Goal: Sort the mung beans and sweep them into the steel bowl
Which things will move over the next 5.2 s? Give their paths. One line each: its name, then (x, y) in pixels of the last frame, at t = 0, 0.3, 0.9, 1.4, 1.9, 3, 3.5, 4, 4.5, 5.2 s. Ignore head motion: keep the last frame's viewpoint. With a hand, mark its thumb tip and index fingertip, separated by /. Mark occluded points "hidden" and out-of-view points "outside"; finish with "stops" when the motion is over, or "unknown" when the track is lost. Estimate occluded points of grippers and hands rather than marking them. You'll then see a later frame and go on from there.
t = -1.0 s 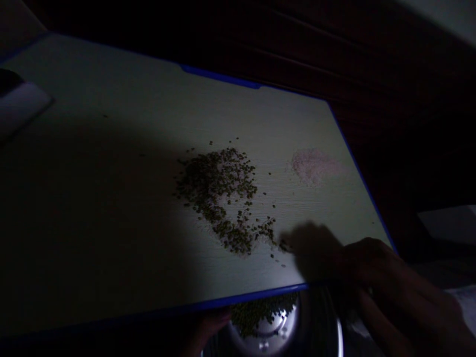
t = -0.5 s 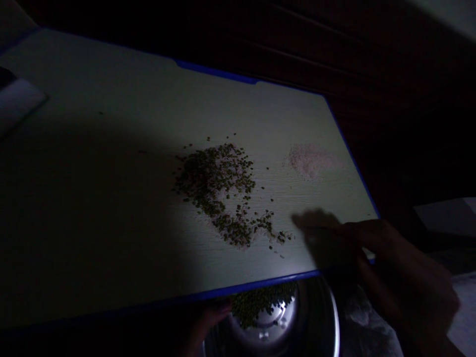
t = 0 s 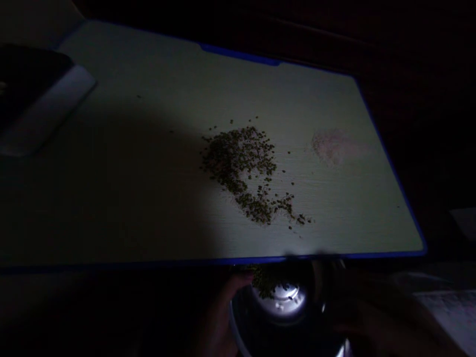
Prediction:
right hand: (341, 327)/(315, 310) (290, 306)/(272, 303) (285, 318)/(274, 318) (292, 327)/(267, 300) (314, 306)/(297, 297) (283, 295)/(264, 292) (281, 295)/(264, 297) (282, 301)/(270, 297) (306, 306)/(295, 308) (298, 296)/(272, 283)

